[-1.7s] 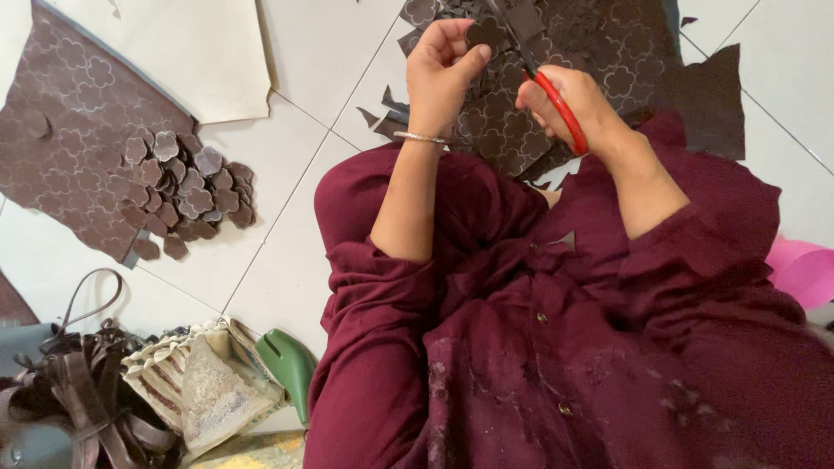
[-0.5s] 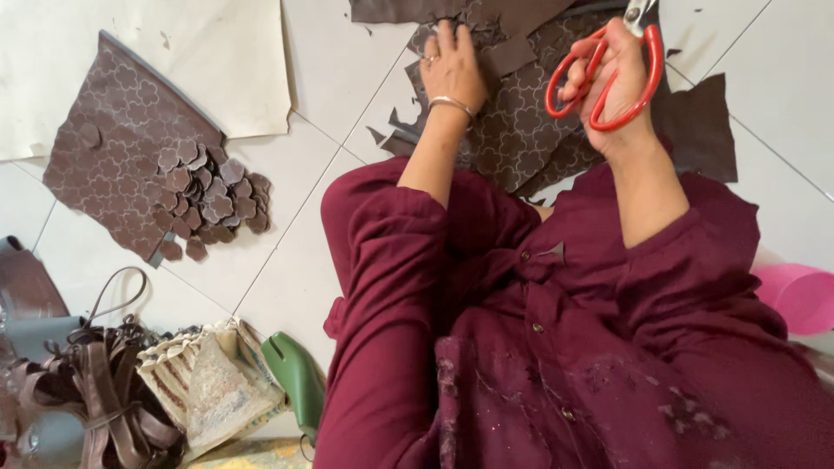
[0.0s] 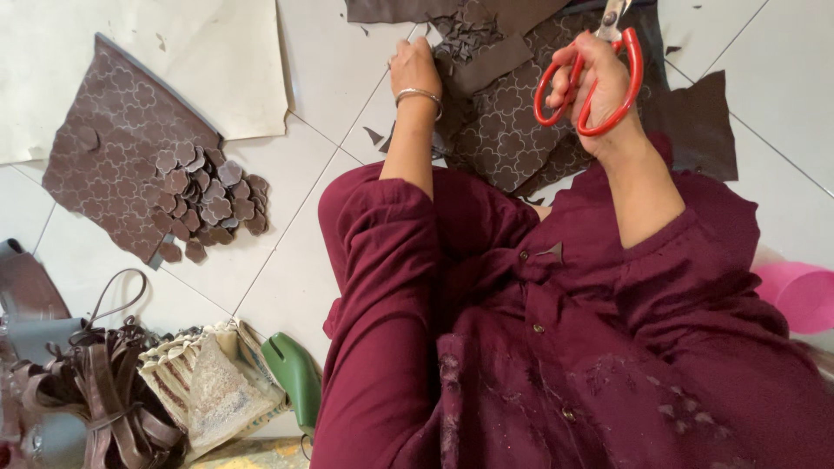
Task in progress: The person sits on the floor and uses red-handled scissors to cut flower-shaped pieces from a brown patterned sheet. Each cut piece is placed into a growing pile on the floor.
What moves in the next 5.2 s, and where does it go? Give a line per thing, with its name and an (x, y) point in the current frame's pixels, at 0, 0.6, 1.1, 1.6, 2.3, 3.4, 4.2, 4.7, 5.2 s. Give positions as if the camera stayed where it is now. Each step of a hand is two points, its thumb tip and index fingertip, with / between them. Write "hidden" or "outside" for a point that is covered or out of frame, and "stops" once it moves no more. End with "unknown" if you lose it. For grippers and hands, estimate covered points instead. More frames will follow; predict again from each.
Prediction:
red-handled scissors: (602, 55) (552, 78) (525, 103) (530, 105) (532, 104) (535, 104) (534, 103) (548, 92) (536, 102)
brown leather flower piece: hidden (498, 96) (479, 60) (492, 61) (489, 57) (499, 61) (498, 61) (492, 56) (493, 57)
left hand: (422, 41)/(424, 32) (502, 92)/(501, 84) (493, 56)/(484, 44) (503, 63)/(492, 49) (497, 65)/(488, 40) (504, 65)/(494, 54) (501, 65)/(494, 54) (492, 63)/(488, 57) (498, 64)/(495, 63)
right hand: (588, 36)/(562, 61) (523, 95)/(522, 99) (516, 121)/(513, 123) (518, 124)/(515, 125) (538, 117)/(529, 132) (529, 109)/(527, 130) (545, 118)/(533, 134) (540, 101)/(530, 112) (543, 121)/(523, 124)

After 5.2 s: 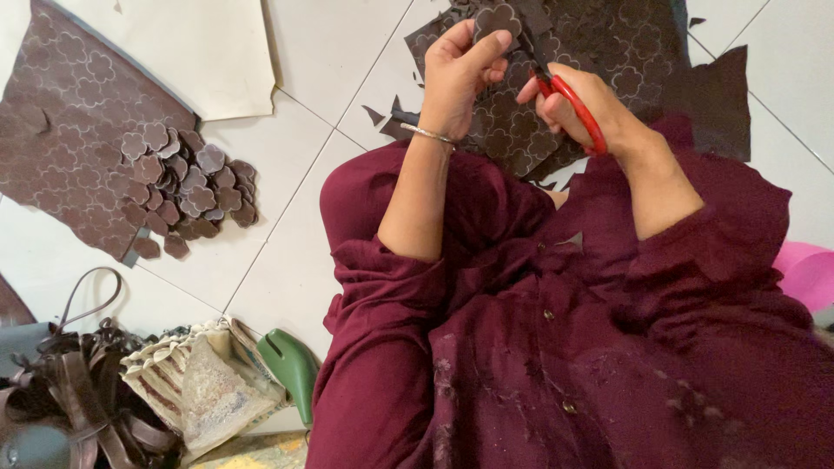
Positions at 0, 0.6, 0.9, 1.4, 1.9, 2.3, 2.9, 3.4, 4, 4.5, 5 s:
red-handled scissors: (547, 78) (548, 79) (546, 78) (542, 80) (542, 78) (551, 73) (587, 51) (547, 67) (538, 75) (541, 79) (547, 74)
brown leather flower piece: (498, 26) (496, 27) (498, 30) (498, 30) (496, 28) (486, 26) (526, 57) (495, 23) (499, 24) (501, 27) (494, 25)
left hand: (503, 34)/(499, 33) (503, 32)/(501, 36) (506, 37)/(502, 43) (507, 36)/(503, 43) (504, 35)/(499, 40) (500, 30)/(491, 34) (534, 71)/(528, 72) (501, 36)/(494, 30) (507, 38)/(502, 33) (508, 42)/(508, 32) (495, 36)/(496, 37)
right hand: (559, 100)/(528, 101) (564, 96)/(539, 111) (568, 96)/(530, 112) (559, 98)/(535, 112) (565, 95)/(537, 114) (566, 88)/(553, 114) (557, 68)/(556, 73) (549, 75)/(522, 89) (546, 85)/(518, 105) (560, 86)/(526, 108) (554, 78)/(528, 101)

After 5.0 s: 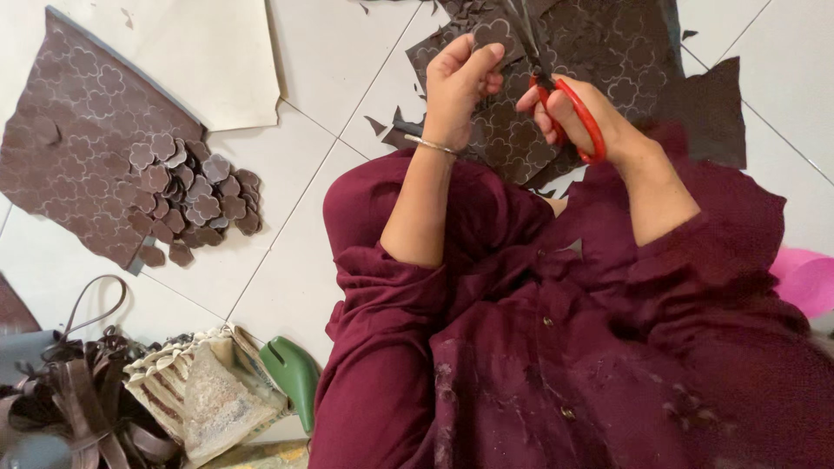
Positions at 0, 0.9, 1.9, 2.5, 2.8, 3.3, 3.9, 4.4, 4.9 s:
brown leather flower piece: (494, 36) (495, 38) (498, 46) (492, 44) (486, 41) (489, 40) (491, 48) stops
left hand: (495, 48)/(496, 48) (500, 44)/(483, 71) (505, 49)/(488, 72) (499, 49)/(494, 55) (492, 41)/(489, 45) (494, 41)/(487, 47) (497, 51)/(486, 56) (500, 58)/(487, 65) (497, 50)/(488, 57)
right hand: (553, 87)/(528, 110) (558, 101)/(538, 123) (562, 100)/(539, 128) (569, 102)/(556, 129) (565, 104)/(554, 128) (563, 108)/(558, 125) (571, 119)/(569, 130) (573, 117)/(557, 134) (562, 111)/(559, 131)

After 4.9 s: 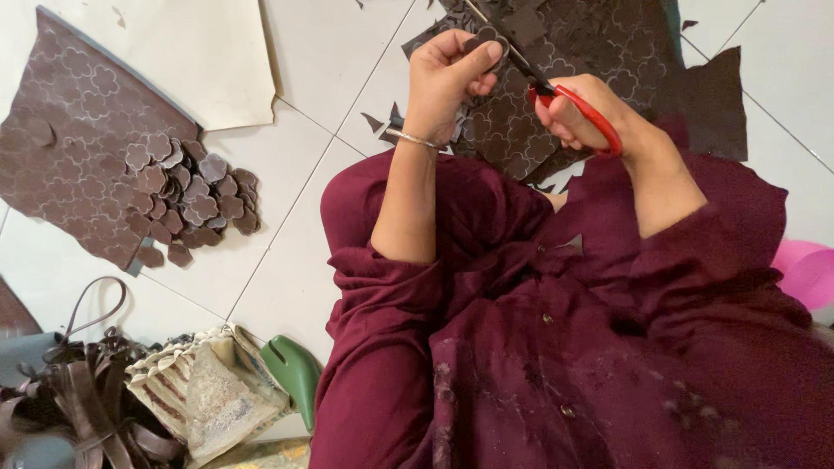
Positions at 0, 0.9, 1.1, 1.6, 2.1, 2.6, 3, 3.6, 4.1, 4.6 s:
red-handled scissors: (546, 87) (553, 89) (551, 90) (551, 91) (549, 92) (549, 92) (622, 26) (683, 16) (687, 7) (687, 2)
brown leather flower piece: (487, 44) (484, 58) (484, 60) (483, 60) (483, 61) (482, 62) (458, 52) (403, 20) hidden hidden
left hand: (494, 44)/(485, 51) (491, 63)/(486, 65) (493, 66)/(488, 68) (492, 67)/(487, 69) (493, 67)/(487, 71) (490, 68)/(486, 70) (452, 28)/(461, 49) (381, 8)/(394, 5) (136, 123)/(122, 138) (492, 63)/outside
right hand: (560, 105)/(557, 126) (568, 103)/(538, 120) (562, 107)/(540, 124) (565, 106)/(541, 127) (558, 117)/(542, 129) (555, 102)/(561, 131) outside/(587, 45) outside/(677, 10) outside outside

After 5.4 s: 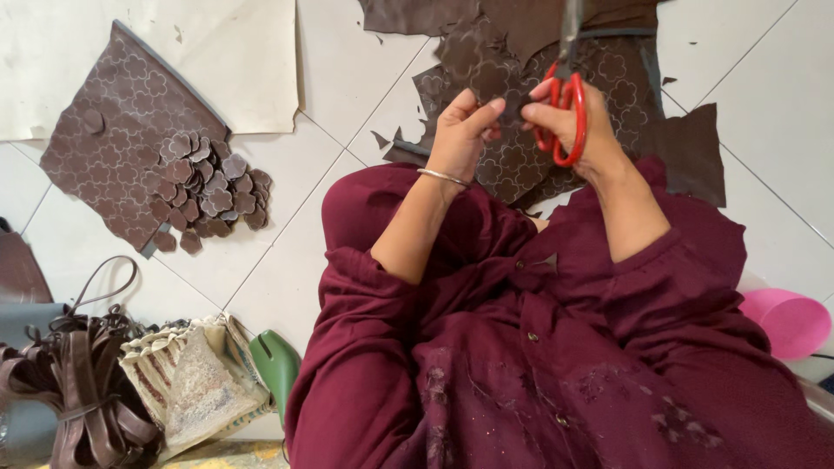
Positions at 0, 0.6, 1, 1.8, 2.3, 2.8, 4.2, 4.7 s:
red-handled scissors: (566, 76) (640, 66) (639, 67) (629, 70) (632, 71) (620, 74) (530, 124) (533, 123)
small brown leather piece with flower outlines: (500, 83) (497, 79) (496, 81) (501, 97) (506, 99) (495, 91) (484, 79) (483, 77)
left hand: (500, 98)/(499, 97) (494, 92)/(501, 85) (487, 83)/(496, 91) (496, 116)/(514, 68) (493, 84)/(525, 55) (500, 86)/(504, 62) (494, 75)/(460, 25) (492, 76)/(457, 24)
right hand: (530, 113)/(536, 98) (587, 72)/(606, 57) (587, 78)/(602, 60) (579, 83)/(596, 62) (578, 83)/(597, 62) (569, 89)/(586, 71) (530, 136)/(521, 150) (547, 131)/(532, 155)

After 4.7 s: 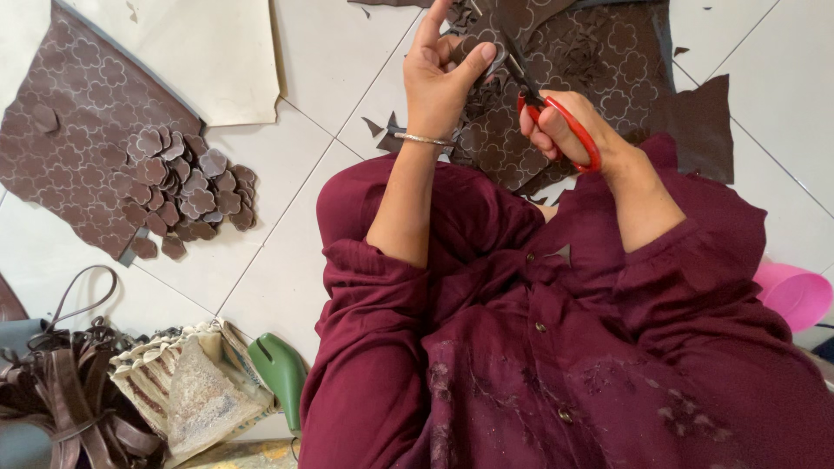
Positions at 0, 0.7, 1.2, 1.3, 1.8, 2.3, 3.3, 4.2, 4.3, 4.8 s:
small brown leather piece with flower outlines: (478, 51) (477, 50) (473, 51) (472, 51) (468, 52) (464, 40) (491, 58) (479, 51) (479, 49) (489, 54)
left hand: (489, 50)/outside (490, 48)/outside (489, 53)/outside (489, 53)/outside (486, 55)/outside (473, 48)/(462, 24) (501, 66)/(492, 42) (488, 60)/(480, 33) (489, 60)/(480, 32) (500, 65)/(486, 33)
right hand: (553, 112)/(532, 135) (558, 108)/(545, 134) (565, 110)/(555, 133) (565, 110)/(557, 135) (569, 107)/(563, 137) (568, 104)/(556, 142) (558, 112)/(514, 139) (559, 100)/(537, 133) (564, 103)/(519, 120) (544, 119)/(512, 122)

